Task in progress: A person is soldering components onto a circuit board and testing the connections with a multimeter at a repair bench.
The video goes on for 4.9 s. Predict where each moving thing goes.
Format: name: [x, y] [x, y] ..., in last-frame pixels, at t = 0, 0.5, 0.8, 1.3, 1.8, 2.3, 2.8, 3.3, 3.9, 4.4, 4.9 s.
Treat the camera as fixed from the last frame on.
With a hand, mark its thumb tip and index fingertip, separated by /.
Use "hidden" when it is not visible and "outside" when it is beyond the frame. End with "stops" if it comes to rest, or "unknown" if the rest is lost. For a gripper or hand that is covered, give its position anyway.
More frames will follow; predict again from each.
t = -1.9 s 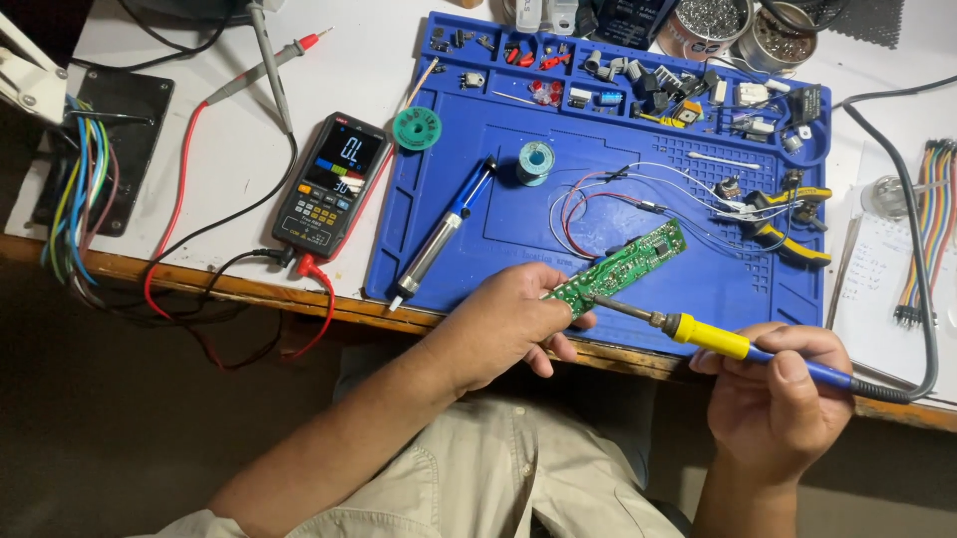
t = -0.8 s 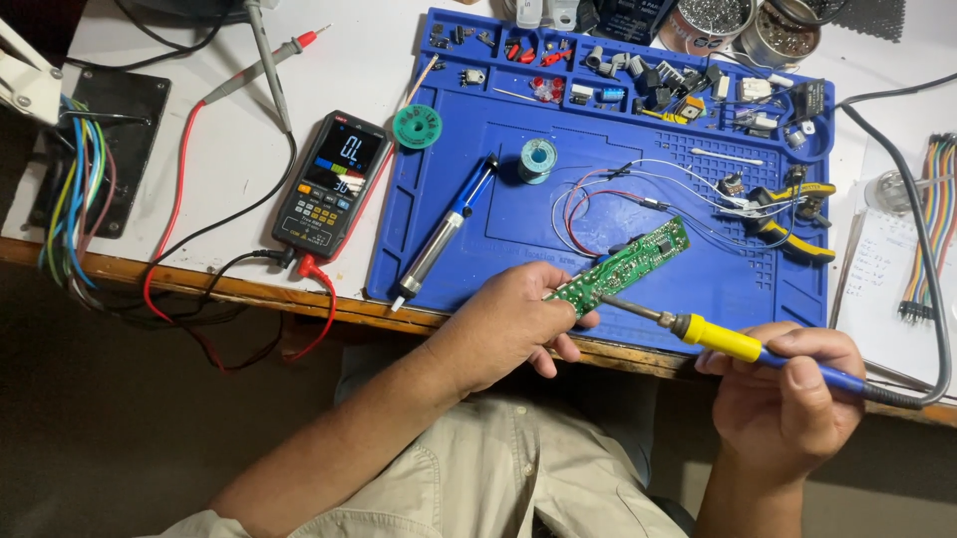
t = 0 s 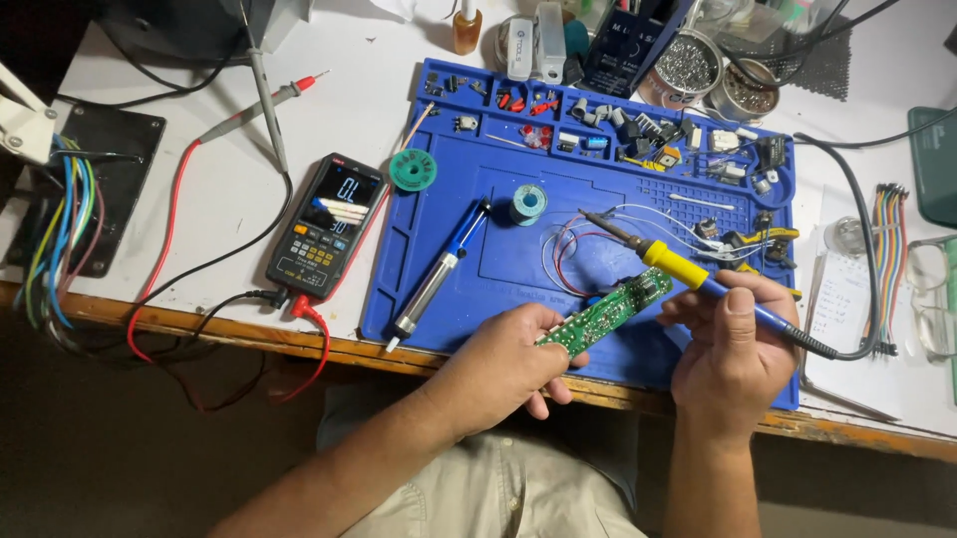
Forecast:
yellow and blue soldering iron: [682, 269] [682, 271] [681, 272] [734, 381] [712, 392] stops
right hand: [739, 292]/[726, 280] [740, 296]/[729, 283] [741, 298]/[729, 284] [807, 404]/[778, 388] [779, 416]/[756, 398] [776, 425]/[755, 402] stops

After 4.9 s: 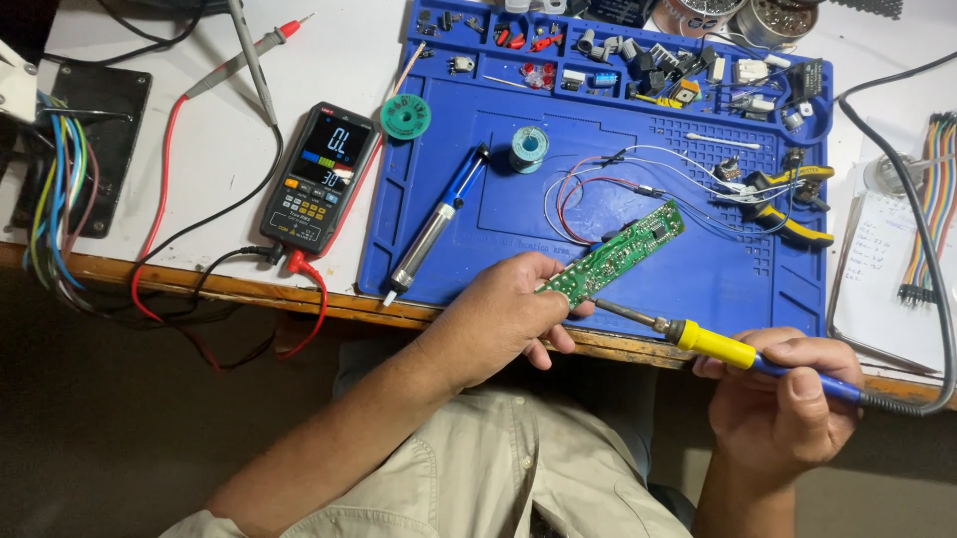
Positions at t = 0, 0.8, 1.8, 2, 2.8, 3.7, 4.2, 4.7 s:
yellow and blue soldering iron: [722, 345] [737, 256] [694, 206] [694, 207] [691, 205] [735, 272] [726, 344] [721, 346]
right hand: [795, 378]/[775, 356] [821, 292]/[794, 273] [766, 226]/[750, 219] [768, 229]/[752, 221] [763, 224]/[749, 217] [822, 296]/[790, 283] [806, 369]/[778, 351] [798, 374]/[771, 354]

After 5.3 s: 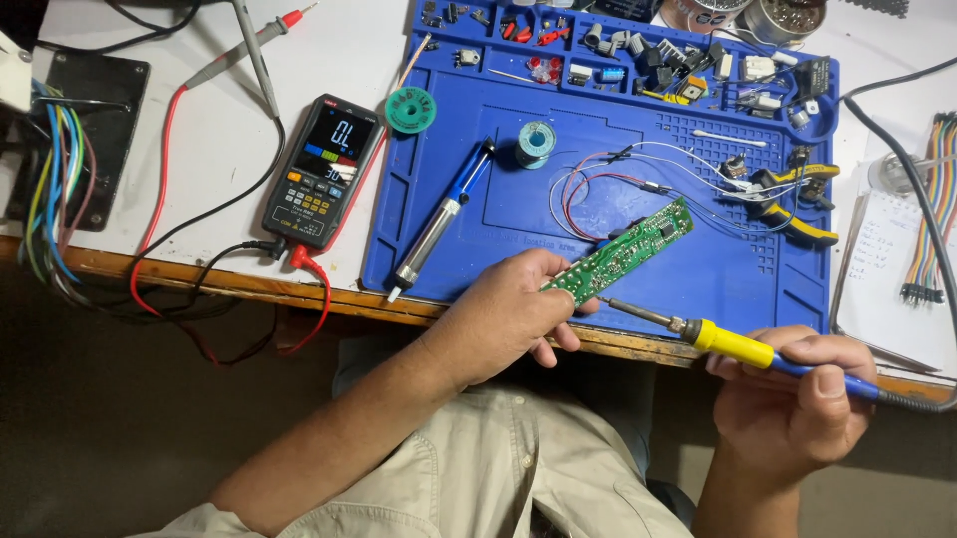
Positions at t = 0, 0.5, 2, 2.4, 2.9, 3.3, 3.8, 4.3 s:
yellow and blue soldering iron: [740, 347] [741, 347] [735, 353] [711, 373] [718, 380] [726, 267] [682, 206] [682, 206]
right hand: [823, 373]/[792, 352] [823, 377]/[794, 354] [813, 392]/[791, 369] [778, 438]/[775, 403] [792, 444]/[786, 415] [803, 313]/[787, 291] [753, 229]/[739, 224] [752, 231]/[737, 225]

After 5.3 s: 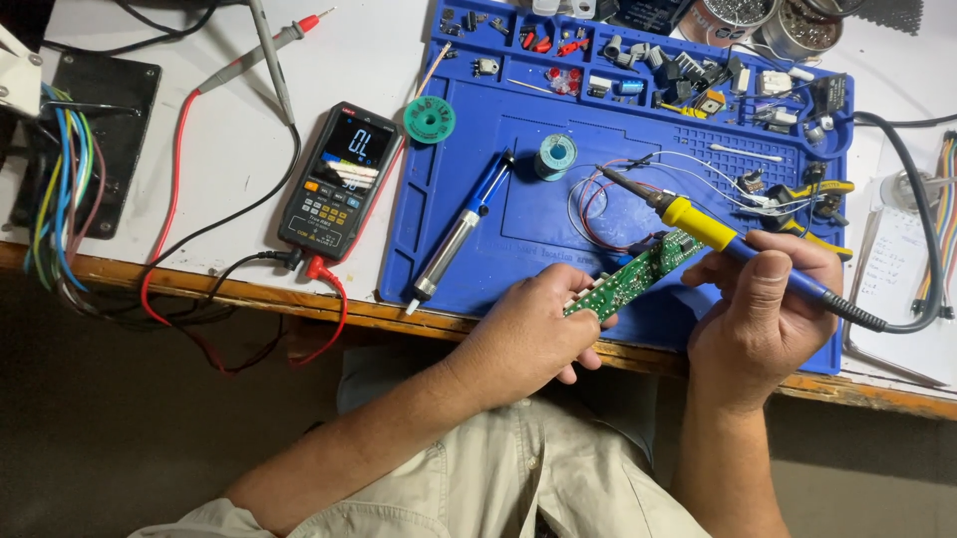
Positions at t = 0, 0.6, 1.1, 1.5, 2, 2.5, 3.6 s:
yellow and blue soldering iron: [703, 226] [759, 385] [737, 383] [728, 388] [729, 389] [739, 398] [848, 413]
right hand: [777, 255]/[757, 244] [845, 436]/[820, 405] [816, 435]/[797, 405] [795, 451]/[786, 418] [796, 458]/[792, 422] [806, 467]/[800, 428] [953, 484]/[916, 437]

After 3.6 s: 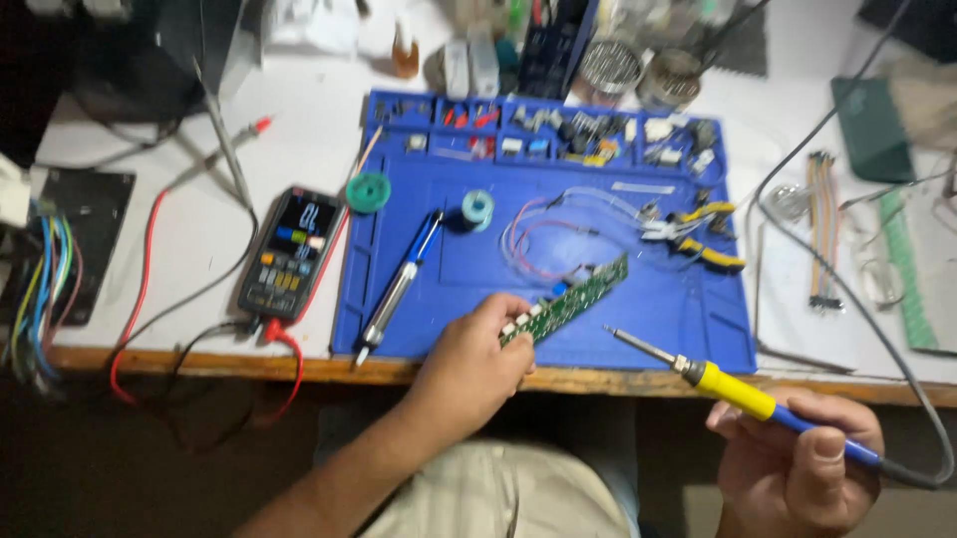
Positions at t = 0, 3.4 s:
left hand: [523, 341]/[530, 314] outside/[589, 498]
right hand: [824, 441]/[800, 407] outside

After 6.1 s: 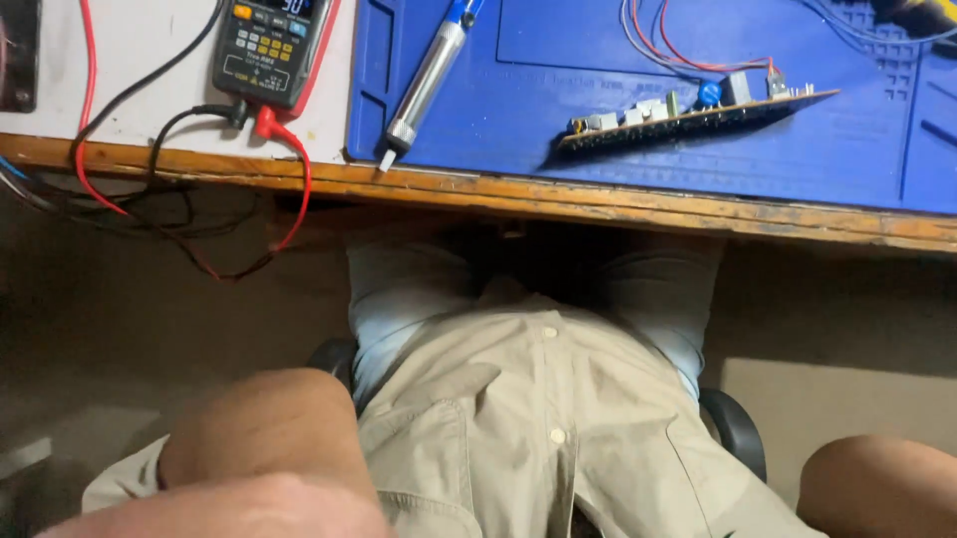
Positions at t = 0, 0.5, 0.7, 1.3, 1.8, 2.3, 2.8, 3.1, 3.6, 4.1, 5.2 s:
green circuit board with wires: [695, 117] [695, 117] [695, 117] [713, 74] [708, 84] [704, 88] [703, 79] [702, 78] [706, 77] stops

